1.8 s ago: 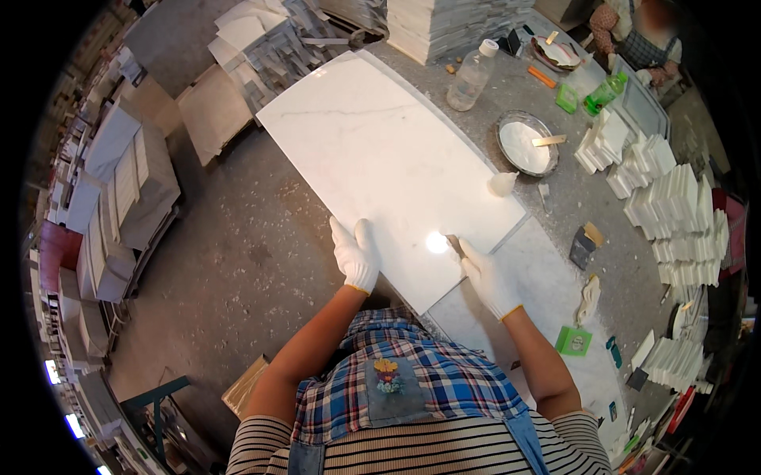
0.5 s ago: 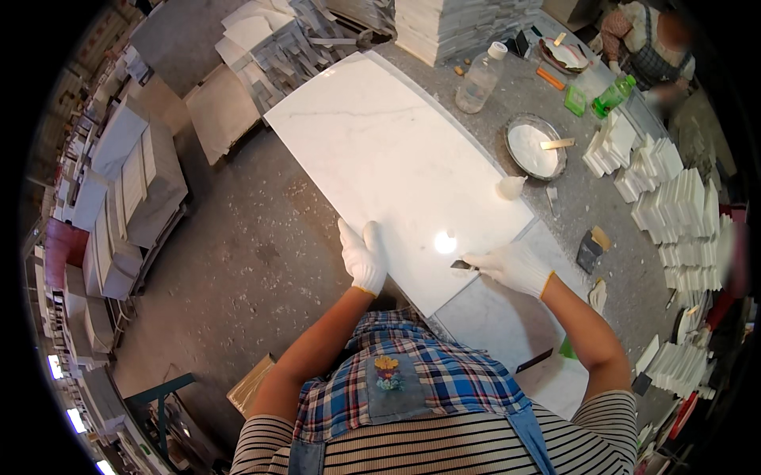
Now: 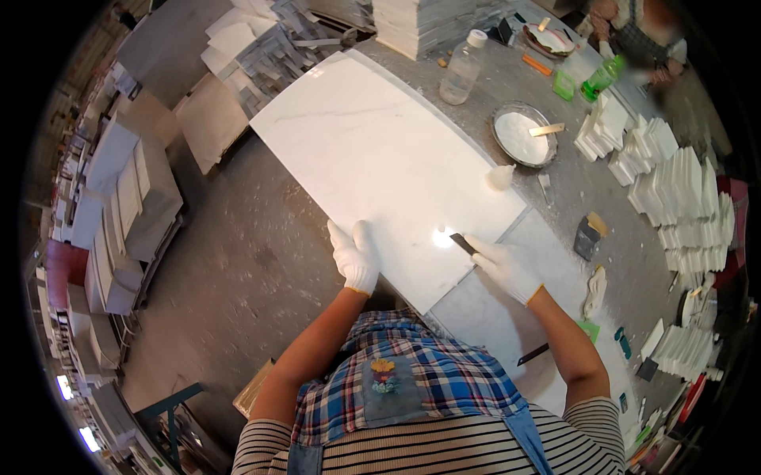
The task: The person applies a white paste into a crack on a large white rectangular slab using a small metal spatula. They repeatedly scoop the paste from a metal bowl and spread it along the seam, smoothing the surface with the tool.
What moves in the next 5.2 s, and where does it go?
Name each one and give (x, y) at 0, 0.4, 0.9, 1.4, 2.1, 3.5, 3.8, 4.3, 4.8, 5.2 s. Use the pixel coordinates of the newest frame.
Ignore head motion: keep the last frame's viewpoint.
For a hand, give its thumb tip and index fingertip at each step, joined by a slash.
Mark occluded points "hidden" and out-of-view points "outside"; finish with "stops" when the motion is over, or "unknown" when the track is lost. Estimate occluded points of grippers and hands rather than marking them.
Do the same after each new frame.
flat metal scraper blade: (464, 245) (452, 252) (453, 259) (411, 252) (362, 238) (367, 232) stops
small translucent squeeze bottle: (499, 178) (499, 178) (499, 178) (499, 178) (499, 183) (463, 249) (462, 249) (460, 249) (455, 249) (427, 248)
left hand: (360, 223)/(330, 222) (356, 222)/(330, 216) (352, 232)/(324, 220) (417, 250)/(423, 259) (367, 229)/(375, 238) (370, 226)/(376, 234) stops
right hand: (476, 258)/(468, 239) (467, 268)/(459, 249) (461, 281)/(460, 248) (419, 278)/(431, 240) (497, 192)/(528, 173) (462, 253)/(471, 251) (462, 254)/(472, 252) (460, 253)/(473, 254) (456, 254)/(467, 253) (431, 256)/(443, 250)

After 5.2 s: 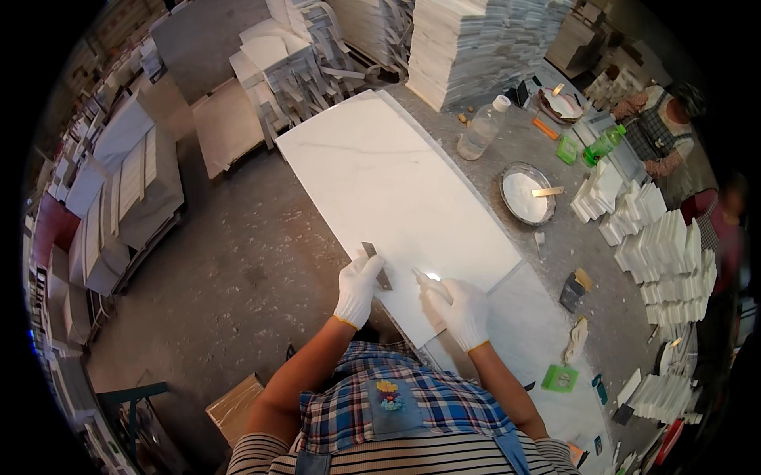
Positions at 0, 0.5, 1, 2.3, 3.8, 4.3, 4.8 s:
small translucent squeeze bottle: (433, 286) (427, 281) (432, 280) (491, 230) (467, 215) stops
right hand: (432, 294)/(442, 290) (426, 288)/(438, 287) (434, 282)/(444, 281) (489, 230)/(496, 236) (460, 215)/(468, 223) (461, 214)/(469, 223) (471, 214)/(474, 217)

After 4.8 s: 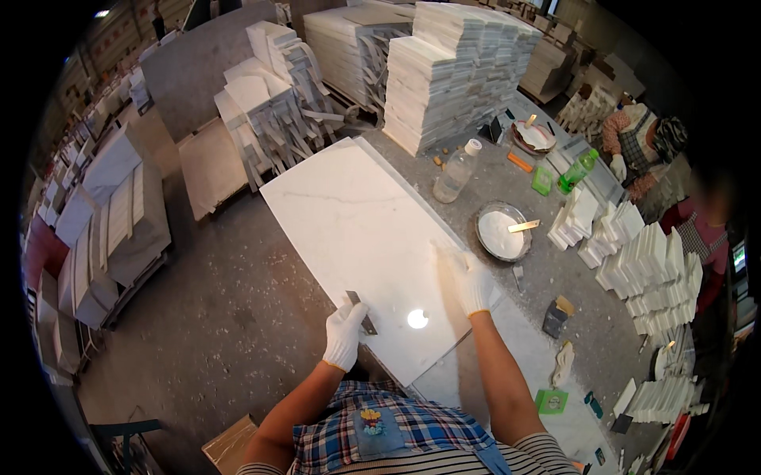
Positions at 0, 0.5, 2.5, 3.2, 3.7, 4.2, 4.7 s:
flat metal scraper blade: (361, 312) (362, 312) (381, 336) (373, 331) (429, 344) (460, 292) (428, 284)
small translucent squeeze bottle: (449, 258) (509, 277) (503, 236) stops
left hand: (365, 306)/(371, 312) (366, 305)/(369, 310) (375, 313)/(376, 329) (392, 317)/(410, 322) (309, 279)/(313, 275) (336, 272)/(317, 275) (338, 273)/(313, 277)
right hand: (451, 256)/(455, 259) (505, 282)/(515, 276) (389, 350)/(386, 355) (393, 348)/(383, 357) (442, 356)/(437, 357) (455, 305)/(449, 303) (430, 297)/(423, 300)

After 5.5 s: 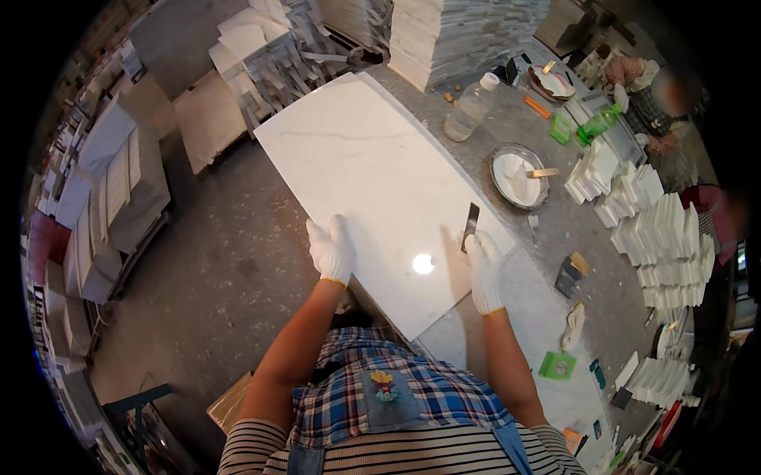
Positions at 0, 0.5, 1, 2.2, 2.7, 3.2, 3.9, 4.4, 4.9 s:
flat metal scraper blade: (471, 224) (445, 263) (443, 262) (436, 258) (440, 274) (436, 259) (429, 256) (413, 248) (403, 247)
right hand: (466, 237)/(459, 240) (452, 279)/(454, 262) (448, 280)/(450, 259) (449, 270)/(443, 256) (454, 283)/(447, 266) (449, 274)/(444, 258) (443, 273)/(435, 251) (430, 260)/(421, 243) (420, 258)/(411, 244)

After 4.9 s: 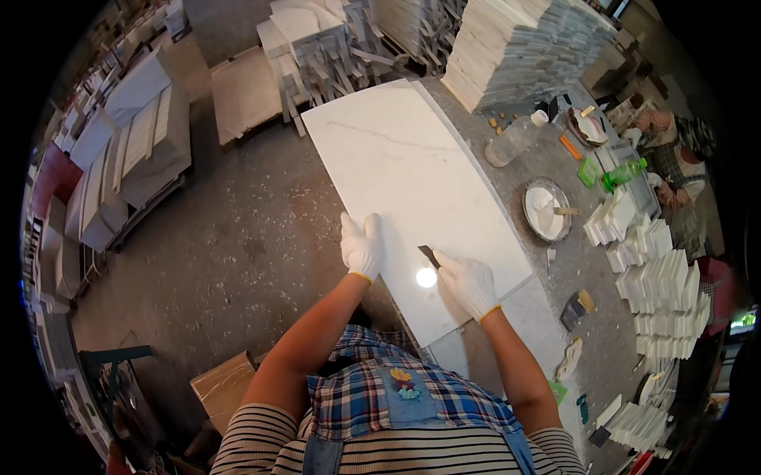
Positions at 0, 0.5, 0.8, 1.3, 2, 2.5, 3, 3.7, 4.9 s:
flat metal scraper blade: (429, 256) (432, 271) (428, 253) (424, 261) (422, 258) (494, 246) (506, 230) (500, 231) (504, 220)
right hand: (444, 269)/(438, 254) (436, 286)/(438, 269) (442, 264)/(435, 249) (443, 268)/(431, 258) (441, 265)/(430, 254) (494, 262)/(496, 243) (502, 241)/(509, 225) (496, 243)/(503, 228) (506, 232)/(509, 217)

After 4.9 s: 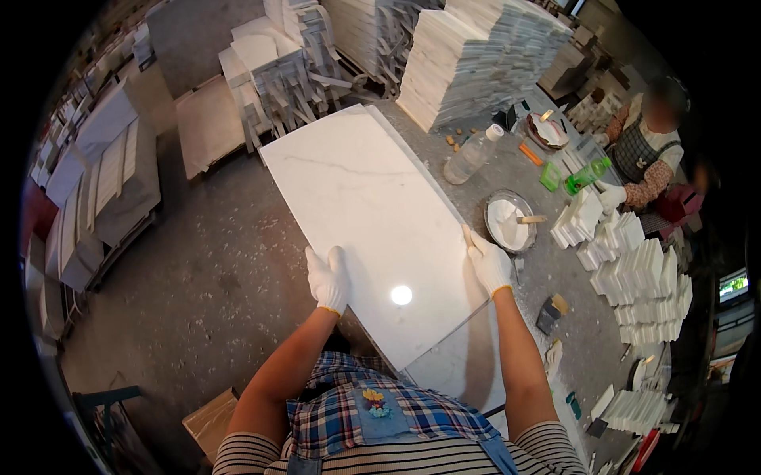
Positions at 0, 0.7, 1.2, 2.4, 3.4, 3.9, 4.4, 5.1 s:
flat metal scraper blade: (467, 236) (473, 242) (463, 249) (446, 229) (445, 223) (446, 233) (386, 232) (501, 313)
left hand: (336, 249)/(309, 249) (336, 248)/(309, 248) (336, 249)/(309, 248) (336, 251)/(308, 250) (336, 251)/(309, 249) (335, 250)/(306, 250) (303, 254)/(298, 256) (408, 362)/(414, 330)
right hand: (471, 247)/(472, 232) (475, 249)/(476, 236) (470, 264)/(468, 247) (451, 239)/(449, 223) (456, 233)/(450, 219) (456, 246)/(455, 227) (401, 247)/(397, 246) (491, 328)/(483, 326)

